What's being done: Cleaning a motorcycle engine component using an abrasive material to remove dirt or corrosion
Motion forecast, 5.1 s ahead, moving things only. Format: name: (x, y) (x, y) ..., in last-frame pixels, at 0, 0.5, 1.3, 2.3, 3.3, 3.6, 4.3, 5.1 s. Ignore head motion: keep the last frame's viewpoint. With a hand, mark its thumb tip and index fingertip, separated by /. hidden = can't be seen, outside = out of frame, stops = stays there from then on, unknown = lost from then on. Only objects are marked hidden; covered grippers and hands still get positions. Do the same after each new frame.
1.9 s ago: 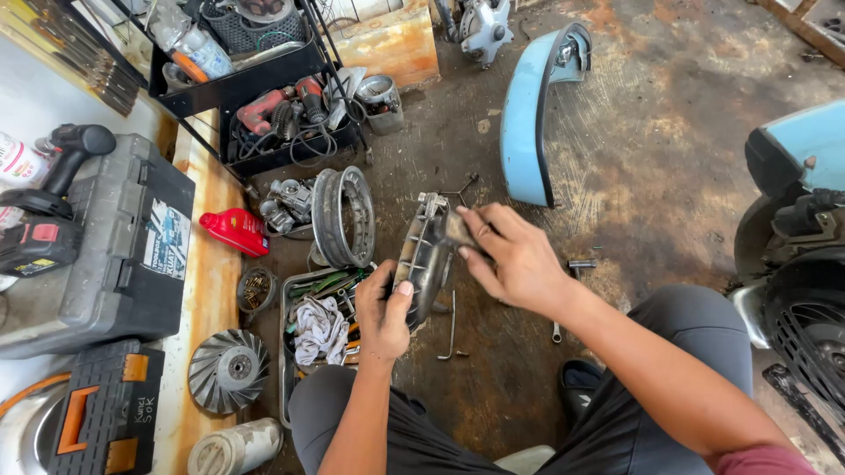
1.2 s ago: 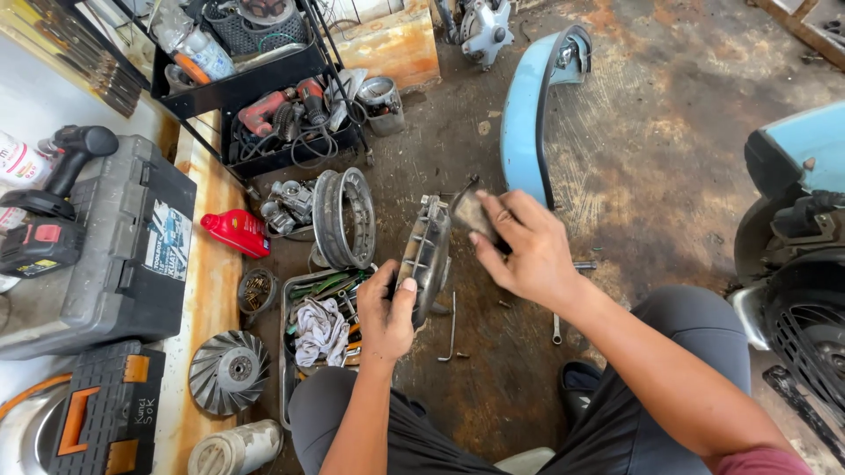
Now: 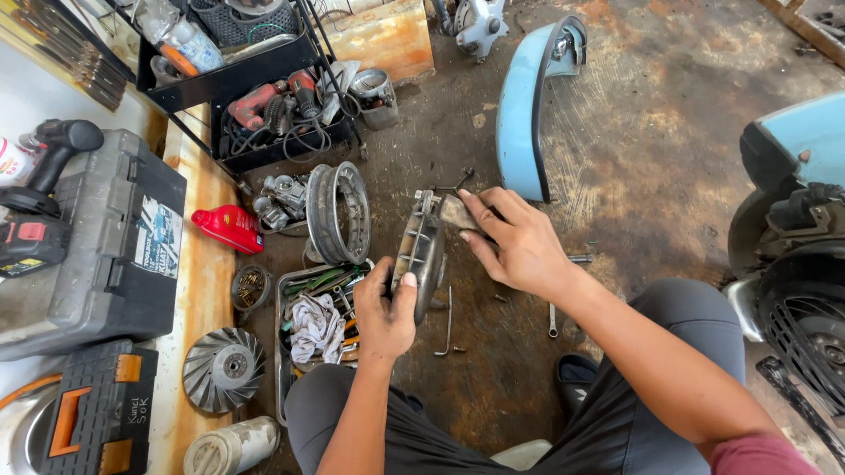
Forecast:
round finned metal cover: (419, 255) (420, 256) (426, 288) (416, 265) (422, 246) (419, 244) (408, 241) (414, 236)
wooden-handled wire brush: (462, 216) (452, 232) (473, 214) (462, 226) (449, 248) (447, 248) (466, 231) (447, 243)
left hand: (407, 276)/(414, 284) (404, 270)/(415, 284) (419, 271)/(427, 277) (429, 260)/(403, 259) (438, 279)/(423, 278) (432, 276)/(421, 276) (421, 275)/(412, 278) (429, 275)/(417, 276)
right hand: (466, 232)/(461, 196) (459, 248)/(457, 215) (475, 231)/(475, 194) (468, 245)/(464, 205) (451, 257)/(450, 244) (457, 253)/(447, 236) (475, 248)/(474, 226) (456, 258)/(449, 238)

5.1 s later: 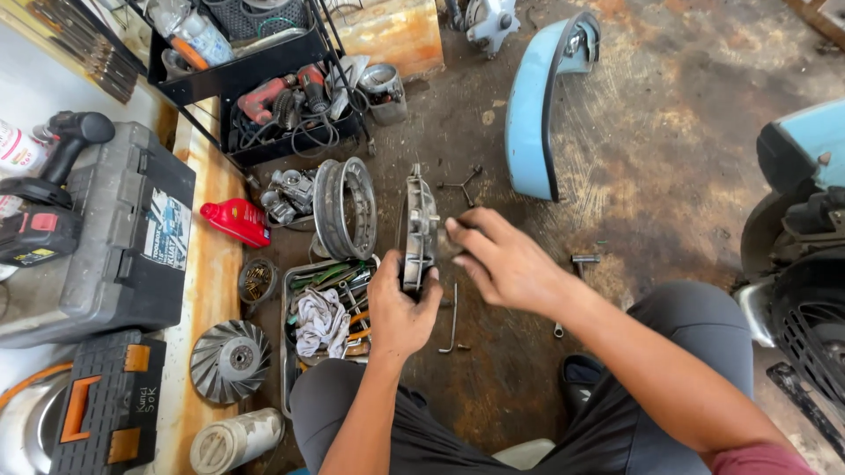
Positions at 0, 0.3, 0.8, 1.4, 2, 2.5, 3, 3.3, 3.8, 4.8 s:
round finned metal cover: (419, 232) (419, 234) (416, 238) (418, 244) (421, 251) (421, 251) (423, 252) (424, 245) (420, 241) (418, 258)
wooden-handled wire brush: (452, 240) (455, 240) (454, 234) (458, 231) (448, 250) (449, 254) (459, 244) (454, 253) (447, 260) (449, 251)
left hand: (432, 272)/(420, 272) (427, 268)/(419, 272) (428, 269)/(417, 273) (431, 271)/(422, 275) (431, 272)/(421, 276) (431, 274)/(424, 274) (432, 275)/(425, 277) (429, 274)/(422, 275) (430, 280)/(419, 274) (400, 254)/(396, 242)
right hand: (459, 255)/(453, 235) (463, 254)/(460, 240) (464, 244)/(472, 233) (467, 245)/(477, 231) (456, 264)/(458, 252) (454, 268)/(460, 249) (470, 255)/(471, 239) (464, 263)/(462, 249) (456, 274)/(456, 259) (458, 267)/(458, 253)

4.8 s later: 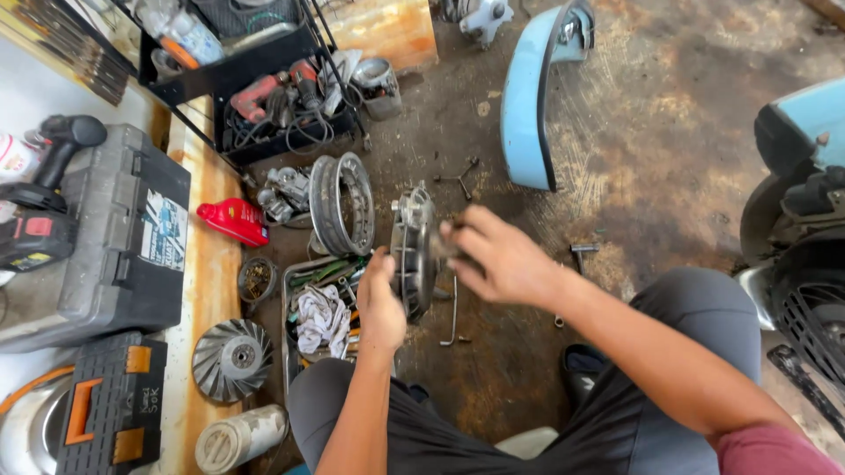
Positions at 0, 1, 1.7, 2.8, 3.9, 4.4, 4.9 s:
wooden-handled wire brush: (445, 243) (442, 255) (445, 255) (453, 256) (442, 271) (463, 233) (440, 265)
left hand: (395, 248)/(392, 236) (392, 254)/(409, 266) (397, 247)/(393, 247) (403, 242)/(398, 245) (399, 234)/(393, 239) (391, 239)/(390, 240) (393, 234)/(393, 234)
right hand: (454, 259)/(454, 244) (451, 268)/(457, 254) (455, 269)/(460, 253) (457, 263)/(462, 247) (454, 276)/(456, 269) (462, 247)/(468, 226) (446, 282)/(447, 260)

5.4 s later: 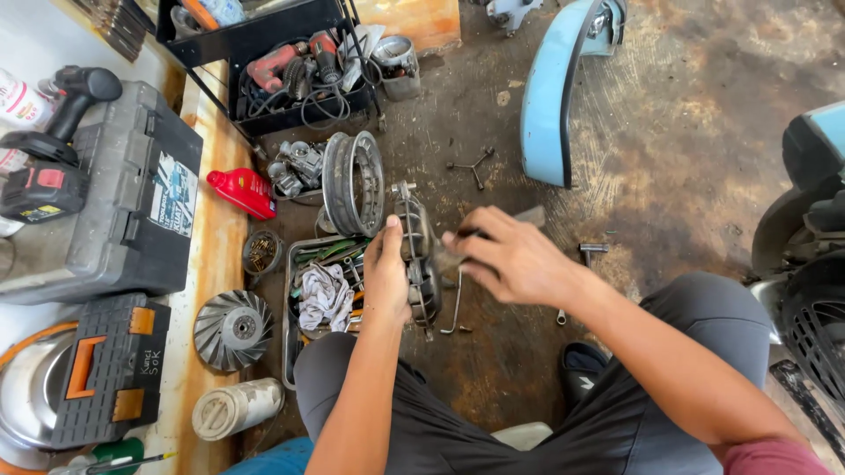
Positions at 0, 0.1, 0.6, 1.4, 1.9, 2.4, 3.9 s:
round finned metal cover: (417, 253) (417, 253) (416, 252) (404, 233) (402, 225) (403, 227) (388, 230)
wooden-handled wire brush: (449, 257) (445, 263) (445, 267) (443, 263) (445, 260) (464, 238) (443, 270)
left hand: (398, 214)/(400, 222) (400, 216)/(404, 220) (401, 212)/(400, 220) (368, 214)/(395, 220) (365, 210)/(390, 232) (359, 212)/(385, 220) (352, 210)/(378, 217)
right hand: (462, 261)/(458, 250) (458, 270)/(456, 262) (459, 278)/(458, 269) (443, 284)/(450, 258) (446, 278)/(450, 253) (461, 261)/(472, 237) (443, 285)/(448, 262)

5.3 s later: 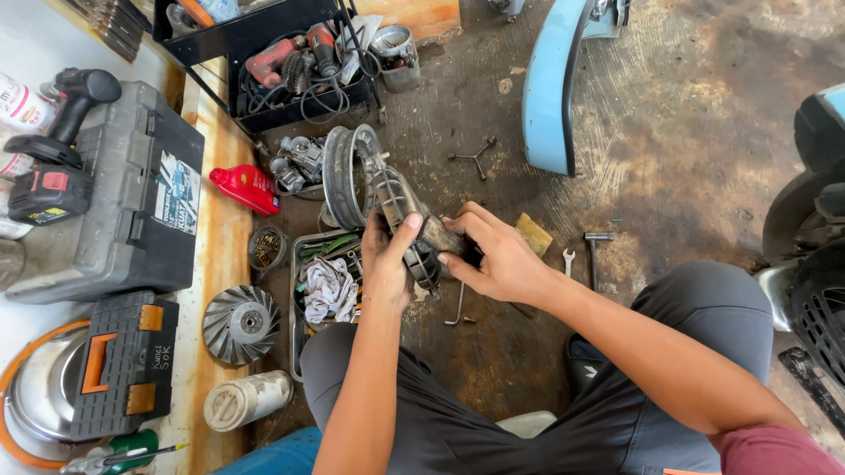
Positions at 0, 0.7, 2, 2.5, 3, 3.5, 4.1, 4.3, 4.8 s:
round finned metal cover: (403, 220) (401, 222) (409, 235) (406, 236) (400, 230) (402, 233) (403, 240) (407, 239) (411, 235)
wooden-handled wire brush: (446, 239) (439, 255) (459, 234) (444, 250) (437, 260) (441, 257) (455, 242) (456, 239) (475, 217)
left hand: (421, 218)/(404, 203) (382, 207)/(391, 204) (379, 207)/(391, 207) (368, 202)/(382, 206) (360, 204)/(375, 211) (362, 202)/(378, 212) (360, 203)/(375, 214) (356, 199)/(374, 211) (349, 202)/(372, 203)
right hand: (445, 257)/(450, 233) (437, 274)/(443, 250) (459, 250)/(457, 225) (448, 262)/(449, 244) (441, 274)/(447, 261) (446, 268)/(452, 259) (451, 256)/(448, 254) (457, 249)/(455, 247) (478, 219)/(478, 217)

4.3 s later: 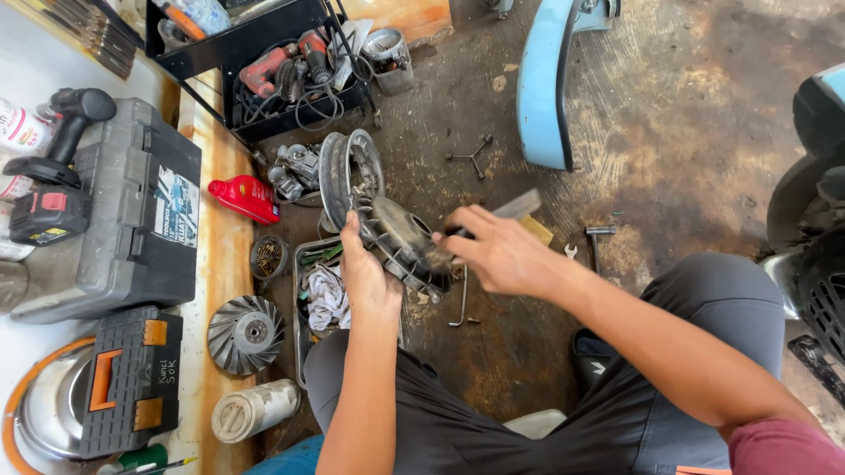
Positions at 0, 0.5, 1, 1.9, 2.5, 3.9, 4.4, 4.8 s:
round finned metal cover: (403, 244) (407, 241) (413, 248) (425, 238) (416, 254) (411, 253) (413, 257) (418, 253)
wooden-handled wire brush: (452, 243) (470, 220) (454, 235) (462, 230) (451, 232) (440, 262) (442, 259) (461, 231)
left hand: (350, 207)/(370, 218) (343, 210)/(367, 210) (367, 207)/(386, 221) (435, 224)/(402, 215) (387, 209)/(390, 221) (401, 211)/(398, 218) (396, 214)/(401, 222) (405, 217)/(405, 218)
right hand: (453, 253)/(451, 251) (474, 222)/(474, 220) (456, 235)/(450, 221) (463, 212)/(457, 208) (451, 242)/(441, 216) (448, 264)/(454, 258) (446, 267)/(451, 251) (458, 247)/(461, 226)

